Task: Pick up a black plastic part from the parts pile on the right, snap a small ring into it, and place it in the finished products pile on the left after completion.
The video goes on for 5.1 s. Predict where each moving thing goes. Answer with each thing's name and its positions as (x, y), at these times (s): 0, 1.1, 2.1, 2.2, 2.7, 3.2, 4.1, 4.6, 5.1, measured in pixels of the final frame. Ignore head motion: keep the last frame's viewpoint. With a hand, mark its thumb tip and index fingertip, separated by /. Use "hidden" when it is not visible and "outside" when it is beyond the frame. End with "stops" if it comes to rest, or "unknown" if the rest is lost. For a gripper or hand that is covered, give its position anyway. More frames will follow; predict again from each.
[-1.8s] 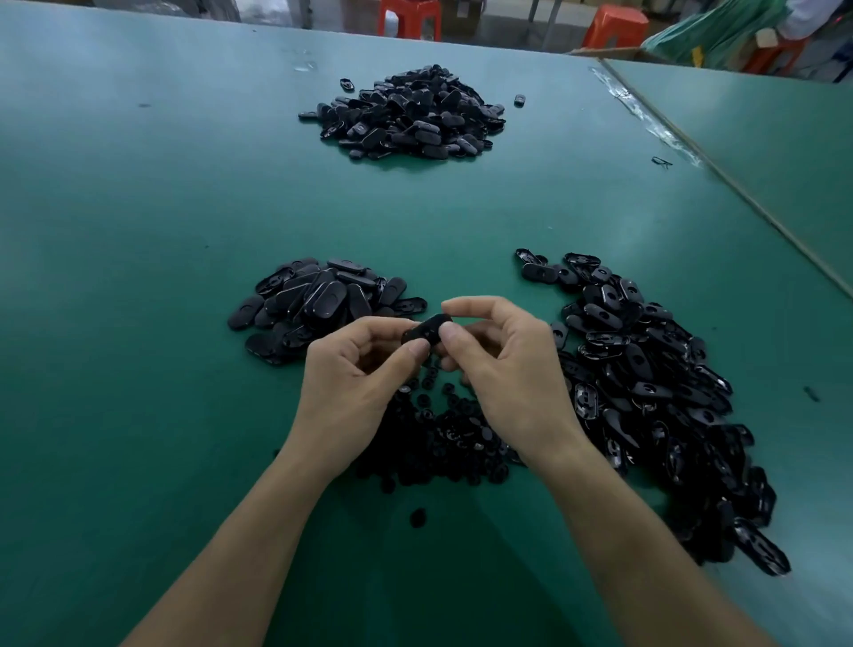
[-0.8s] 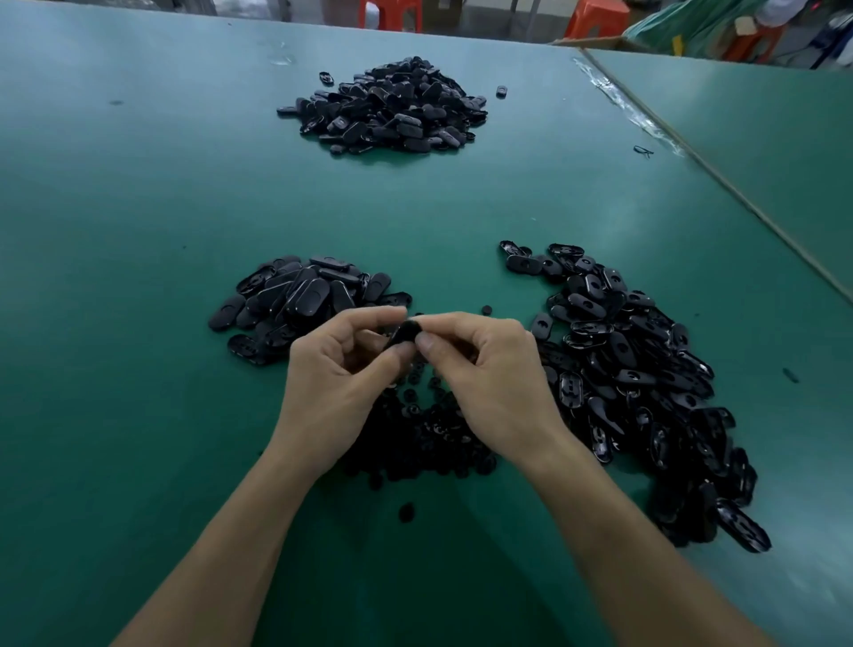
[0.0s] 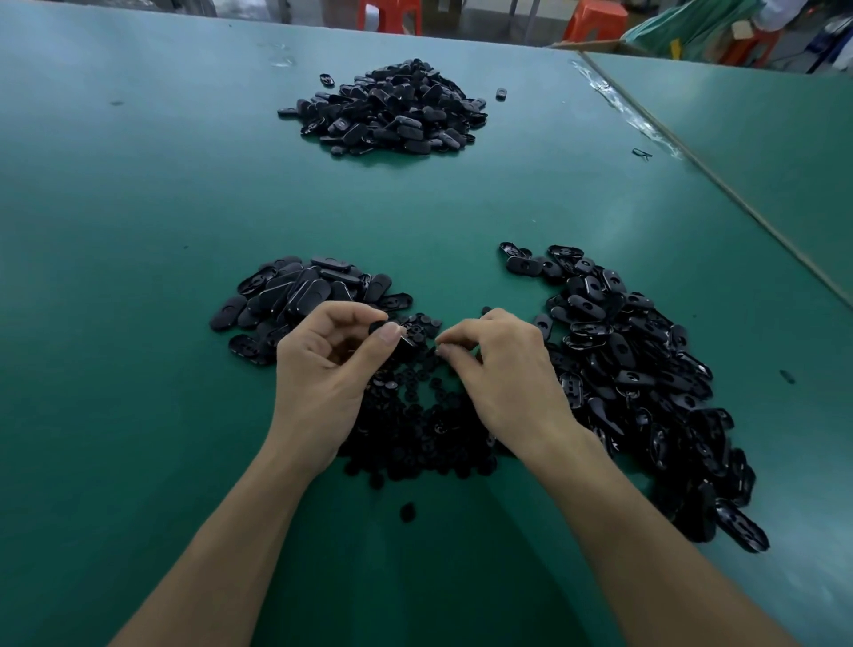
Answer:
black oval plastic part: (382, 328) (393, 331) (397, 332) (396, 333) (391, 338) (387, 336) (405, 340) (400, 333) (331, 300)
small black ring: (436, 347) (402, 326) (407, 328) (404, 329) hidden hidden hidden hidden hidden
left hand: (395, 325)/(384, 314) (403, 337)/(394, 324) (401, 343)/(395, 325) (402, 343)/(398, 326) (402, 349)/(398, 328) (401, 343)/(396, 318) (407, 350)/(398, 321) (401, 341)/(390, 327) (347, 313)/(331, 280)
right hand: (441, 339)/(435, 334) (405, 330)/(404, 324) (418, 330)/(406, 330) (415, 333)/(403, 331) (413, 333)/(398, 327) (411, 343)/(399, 323) (418, 347)/(416, 342) (416, 334)/(407, 319) (469, 318)/(463, 294)

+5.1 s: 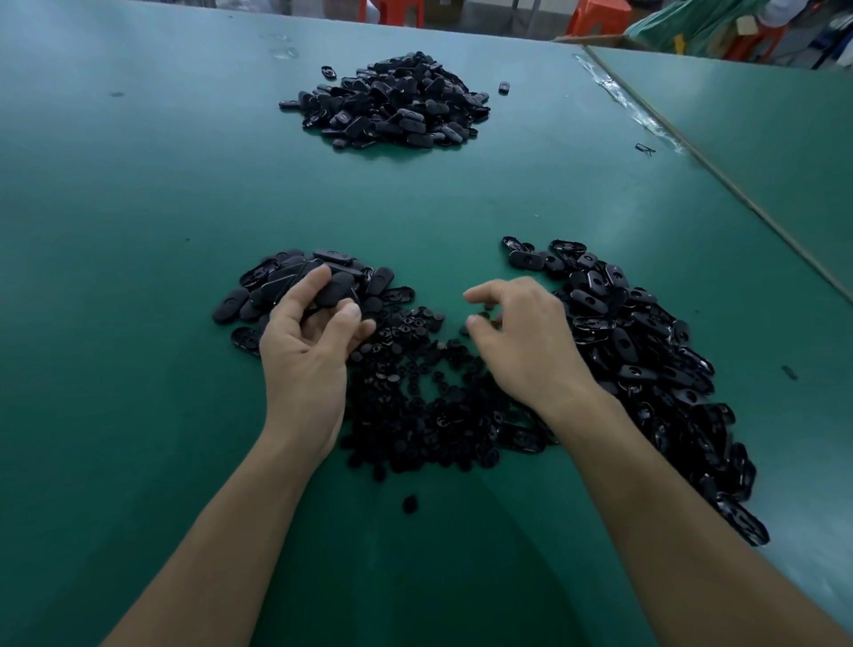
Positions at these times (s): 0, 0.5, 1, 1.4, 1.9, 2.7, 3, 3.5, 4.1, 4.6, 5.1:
black oval plastic part: (526, 260) (514, 269) (504, 276) (401, 301) (407, 318) (400, 318) (400, 317) (394, 312) (402, 316) (401, 318) (405, 324)
small black ring: hidden hidden hidden hidden hidden hidden hidden (435, 319) (418, 308) (416, 313) hidden
left hand: (350, 305)/(334, 272) (362, 315)/(307, 250) (356, 312)/(328, 259) (398, 315)/(386, 288) (388, 313)/(398, 301) (383, 316)/(388, 298) (384, 315)/(386, 297) (386, 323)/(383, 298) (390, 325)/(390, 302) (395, 329)/(394, 306) (409, 343)/(404, 295)
right hand: (472, 311)/(466, 288) (521, 288)/(511, 247) (501, 283)/(500, 266) (414, 309)/(398, 280) (417, 312)/(420, 316) (434, 340)/(434, 335) (428, 339)/(422, 319) (443, 314)/(440, 318) (425, 310)/(407, 289) (424, 317)/(414, 307) (419, 316)/(413, 310)

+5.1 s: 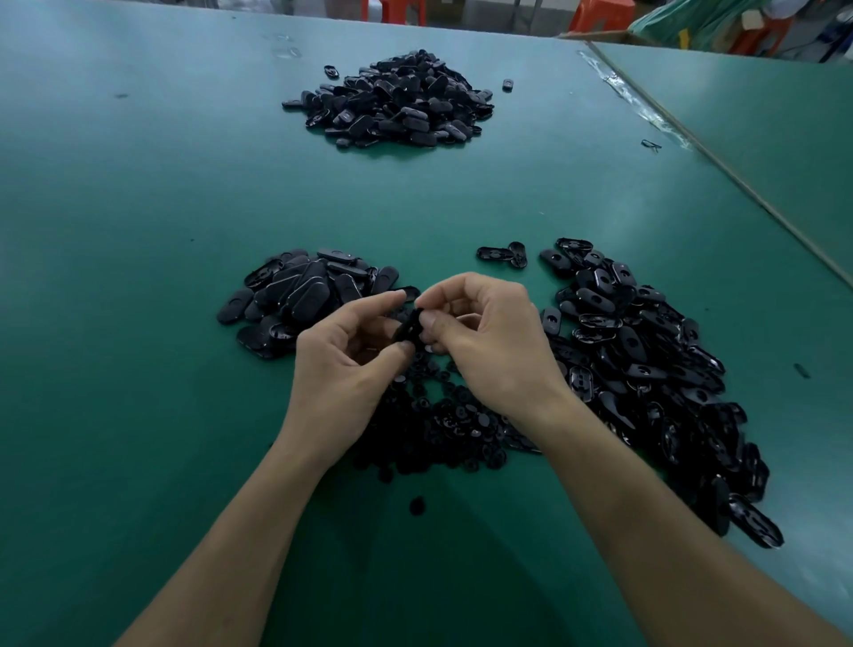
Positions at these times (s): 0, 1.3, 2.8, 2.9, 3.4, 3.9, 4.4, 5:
black oval plastic part: (409, 324) (398, 314) (406, 318) (407, 318) (391, 324) (405, 322) (405, 323) (378, 305)
left hand: (413, 343)/(408, 295) (397, 325)/(395, 304) (407, 335)/(398, 318) (406, 334)/(396, 318) (405, 333)/(398, 318) (408, 335)/(398, 307) (412, 335)/(399, 309) (374, 313)/(368, 294)
right hand: (423, 317)/(417, 310) (410, 318)/(421, 314) (413, 319)/(434, 329) (416, 319)/(435, 333) (420, 325)/(407, 327) (421, 328)/(411, 312) (421, 326)/(413, 317) (484, 299)/(479, 284)

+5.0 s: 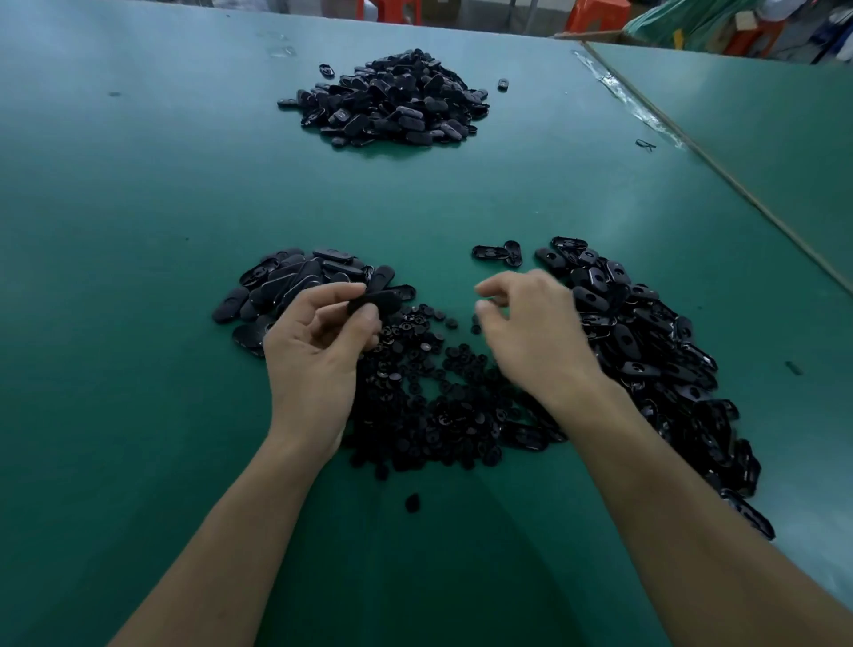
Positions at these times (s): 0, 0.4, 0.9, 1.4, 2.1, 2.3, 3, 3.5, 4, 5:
black oval plastic part: (376, 304) (341, 287) hidden hidden hidden hidden hidden hidden hidden hidden
black oval plastic part: hidden hidden (477, 293) (406, 317) (392, 310) (385, 308) (392, 302) (393, 302) (385, 299) (395, 315)
small black ring: hidden hidden hidden hidden hidden hidden hidden hidden (416, 338) (405, 317)
left hand: (371, 312)/(365, 293) (340, 302)/(309, 267) (391, 312)/(384, 298) (403, 320)/(401, 306) (400, 318)/(385, 289) (399, 318)/(388, 297) (387, 316)/(385, 290) (381, 314)/(382, 291) (375, 311)/(376, 292) (393, 327)/(397, 303)
right hand: (481, 297)/(477, 283) (537, 312)/(548, 317) (479, 301)/(465, 283) (414, 335)/(413, 316) (413, 316)/(413, 320) (405, 329)/(399, 338) (432, 350)/(433, 350) (414, 357)/(419, 356) (422, 337)/(419, 342) (414, 321)/(404, 317)

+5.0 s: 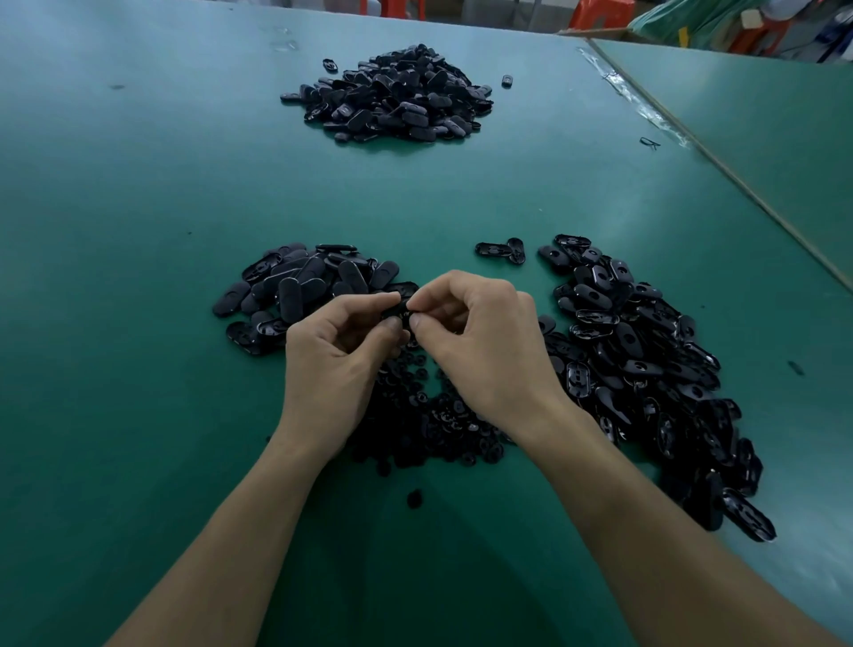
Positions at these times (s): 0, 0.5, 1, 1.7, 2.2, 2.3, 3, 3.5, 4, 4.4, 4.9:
black oval plastic part: (399, 311) (400, 313) (401, 313) (399, 313) (402, 315) (404, 315) (408, 318) (401, 314) (322, 275) hidden hidden
left hand: (396, 322)/(400, 299) (403, 325)/(406, 302) (403, 328)/(406, 304) (400, 323)/(406, 303) (403, 323)/(399, 298) (405, 325)/(403, 298) (416, 331)/(403, 306) (400, 321)/(384, 300) (351, 304)/(320, 264) (357, 302)/(309, 263) (385, 310)/(392, 299)
right hand: (417, 317)/(407, 312) (418, 318)/(407, 313) (415, 315)/(402, 305) (418, 323)/(404, 318) (416, 321)/(400, 299) (417, 320)/(404, 292) (421, 322)/(419, 316) (427, 299)/(412, 288) (535, 298)/(529, 278) (550, 297)/(534, 282) (560, 274)/(540, 259)

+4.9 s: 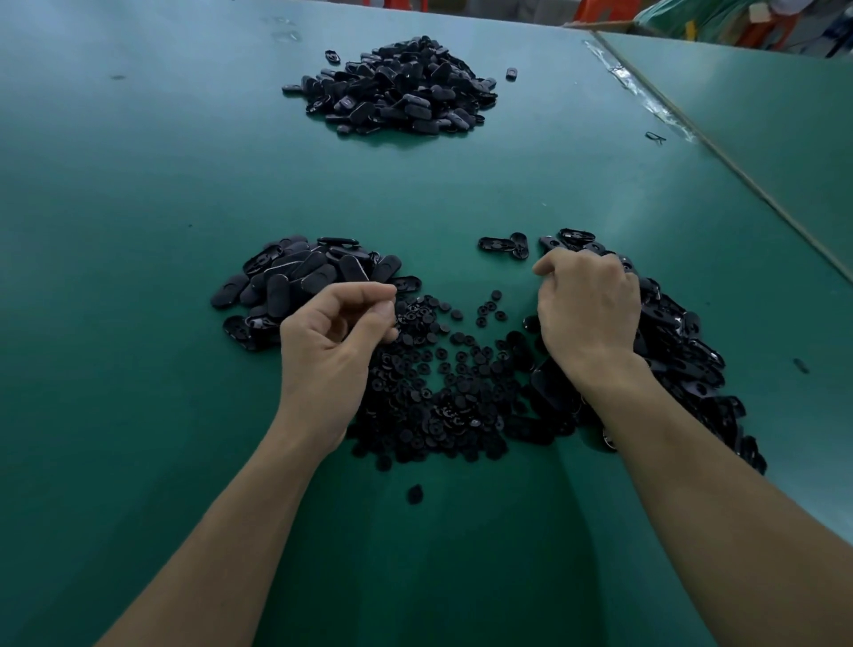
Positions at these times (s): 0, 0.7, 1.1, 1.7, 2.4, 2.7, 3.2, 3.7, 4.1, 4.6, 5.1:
black oval plastic part: hidden (407, 304) (415, 325) (398, 300) (396, 297) (399, 308) (395, 304) (404, 309) (405, 313) (397, 311) (387, 311)
small black ring: hidden hidden hidden hidden (435, 295) (404, 304) hidden hidden hidden hidden hidden
left hand: (387, 304)/(394, 293) (400, 305)/(406, 303) (404, 307)/(406, 296) (376, 296)/(385, 286) (381, 301)/(382, 290) (392, 308)/(392, 297) (400, 314)/(395, 303) (406, 321)/(402, 308) (408, 325)/(403, 307) (407, 322)/(405, 301) (409, 315)/(401, 298)
right hand: (564, 270)/(544, 254) (417, 307)/(413, 299) (418, 312)/(415, 317) (400, 367)/(405, 358) (431, 300)/(418, 284) (414, 304)/(402, 299) (408, 310)/(397, 305) (421, 306)/(409, 299) (428, 304)/(411, 299) (421, 307)/(401, 300) (422, 308)/(397, 300)

